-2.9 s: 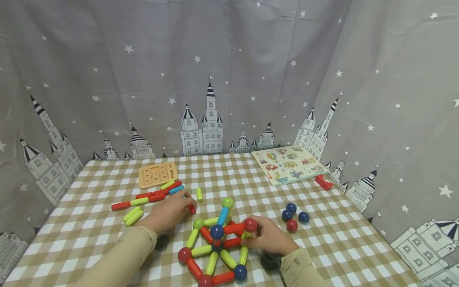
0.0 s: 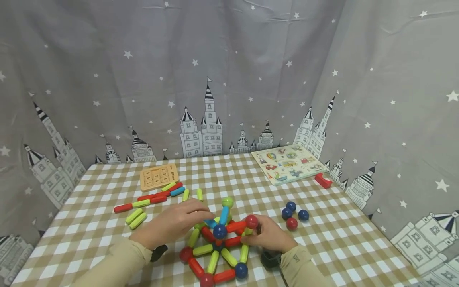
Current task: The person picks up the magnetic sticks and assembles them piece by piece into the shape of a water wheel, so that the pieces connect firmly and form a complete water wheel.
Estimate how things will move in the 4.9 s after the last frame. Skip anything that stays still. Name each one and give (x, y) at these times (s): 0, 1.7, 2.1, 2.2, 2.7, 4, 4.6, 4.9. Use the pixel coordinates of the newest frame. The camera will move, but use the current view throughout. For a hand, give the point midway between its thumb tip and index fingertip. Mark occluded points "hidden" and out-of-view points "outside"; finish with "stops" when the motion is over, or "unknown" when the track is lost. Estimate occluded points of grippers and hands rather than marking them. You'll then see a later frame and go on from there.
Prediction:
short red magnetic stick: hidden (217, 203) (233, 211) (232, 211) (233, 211) (233, 213) (234, 213) (241, 220)
light blue magnetic stick: (211, 224) (216, 215) (222, 215) (220, 214) (218, 214) (233, 210) stops
red magnetic ball: (292, 224) (292, 224) (293, 219) (293, 218) (255, 202) (235, 205) (234, 204) (242, 211)
left hand: (198, 221) (178, 254) (177, 235) (177, 234) (177, 235) (178, 234) (183, 260) (179, 251)
right hand: (231, 233) (241, 226) (273, 212) (279, 214) (248, 201) (226, 200) (228, 202) (235, 210)

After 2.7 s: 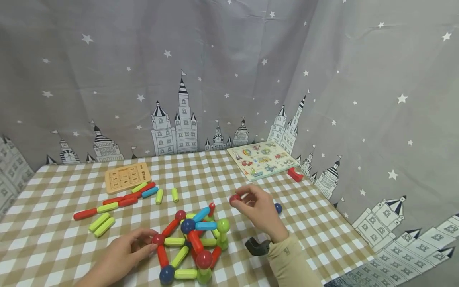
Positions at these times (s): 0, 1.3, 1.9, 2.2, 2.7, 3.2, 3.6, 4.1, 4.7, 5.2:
magnetic stick water wheel assembly: (191, 242) (191, 241) (193, 241) (193, 241) (185, 242) (179, 242) stops
short red magnetic stick: (212, 210) (212, 211) (213, 211) (221, 218) (217, 239) (207, 251) stops
light blue magnetic stick: (202, 214) (201, 215) (201, 215) (204, 216) (198, 226) (192, 230) stops
red magnetic ball: (235, 199) (215, 203) (214, 202) (222, 209) (216, 230) (207, 241) stops
short lime green magnetic stick: (175, 195) (175, 195) (175, 195) (175, 195) (175, 195) (175, 195) (178, 198) (179, 187) (211, 217) (211, 218)
left hand: (151, 240) (153, 239) (160, 266) (154, 256) (149, 262) (144, 255) (144, 255) (144, 255) (144, 253) (144, 257)
right hand: (227, 199) (204, 199) (207, 200) (213, 208) (203, 211) (195, 196) (168, 195) (172, 192) (200, 219) (177, 180)

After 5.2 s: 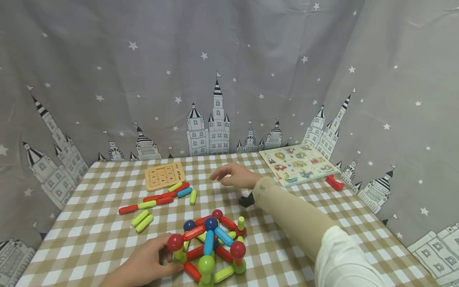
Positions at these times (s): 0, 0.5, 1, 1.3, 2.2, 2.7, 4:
lime green magnetic stick: (193, 197) (193, 198) (216, 190) (235, 213) stops
dark blue magnetic ball: (295, 210) (295, 210) (295, 210) (295, 210) (295, 210) (295, 209) (253, 216)
left hand: (177, 256) (177, 257) (178, 252) (180, 246) (182, 238) stops
right hand: (209, 182) (186, 197) (207, 194) (226, 212) (236, 229) (282, 201) (239, 208)

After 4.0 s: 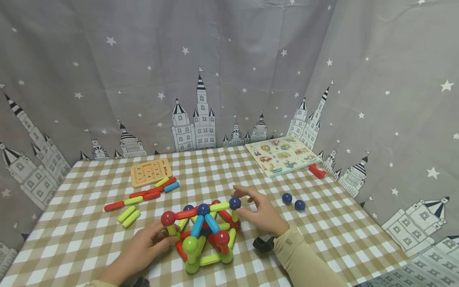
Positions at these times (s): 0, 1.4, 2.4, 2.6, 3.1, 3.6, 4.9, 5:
magnetic stick water wheel assembly: (202, 233) (204, 226) (205, 228) (204, 228) (204, 228) (203, 223) (203, 210) (203, 211)
left hand: (170, 234) (171, 231) (171, 233) (170, 234) (171, 232) (170, 225) (164, 210) (163, 211)
right hand: (224, 199) (226, 221) (219, 219) (218, 218) (219, 219) (218, 215) (218, 197) (219, 198)

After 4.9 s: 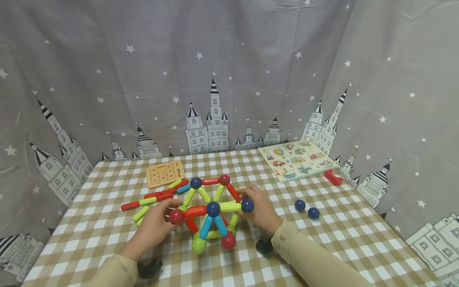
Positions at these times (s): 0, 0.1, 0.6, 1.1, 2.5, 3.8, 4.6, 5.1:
magnetic stick water wheel assembly: (212, 213) (213, 214) (215, 229) (216, 238) (216, 239) (215, 239) (216, 216) (216, 216)
light blue magnetic stick: (221, 226) (221, 229) (225, 257) (227, 269) (227, 268) (226, 269) (226, 240) (227, 240)
red magnetic ball: (228, 240) (229, 245) (232, 266) (234, 273) (233, 274) (231, 274) (232, 246) (233, 246)
short lime green magnetic stick: hidden hidden (250, 224) (252, 235) (252, 237) (251, 237) (247, 214) (248, 213)
lime green magnetic stick: (230, 206) (231, 211) (236, 240) (238, 256) (238, 258) (237, 258) (235, 230) (235, 230)
dark blue magnetic ball: (247, 206) (248, 210) (255, 238) (257, 253) (257, 255) (256, 256) (251, 230) (252, 229)
left hand: (175, 212) (174, 212) (175, 224) (177, 232) (174, 278) (201, 276) (197, 249) (176, 245)
right hand: (228, 201) (229, 202) (228, 210) (230, 219) (232, 236) (226, 274) (226, 245) (227, 238)

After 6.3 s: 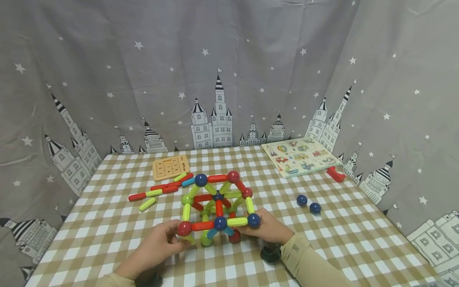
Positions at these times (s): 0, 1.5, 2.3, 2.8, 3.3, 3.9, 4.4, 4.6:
lime green magnetic stick: (188, 237) (197, 236) (197, 235) hidden hidden (198, 236) stops
lime green magnetic stick: (148, 204) (148, 204) (168, 202) (220, 244) (227, 239) (224, 241) stops
left hand: (183, 237) (139, 208) (159, 207) (205, 252) (210, 246) (193, 266) (203, 236) (203, 234)

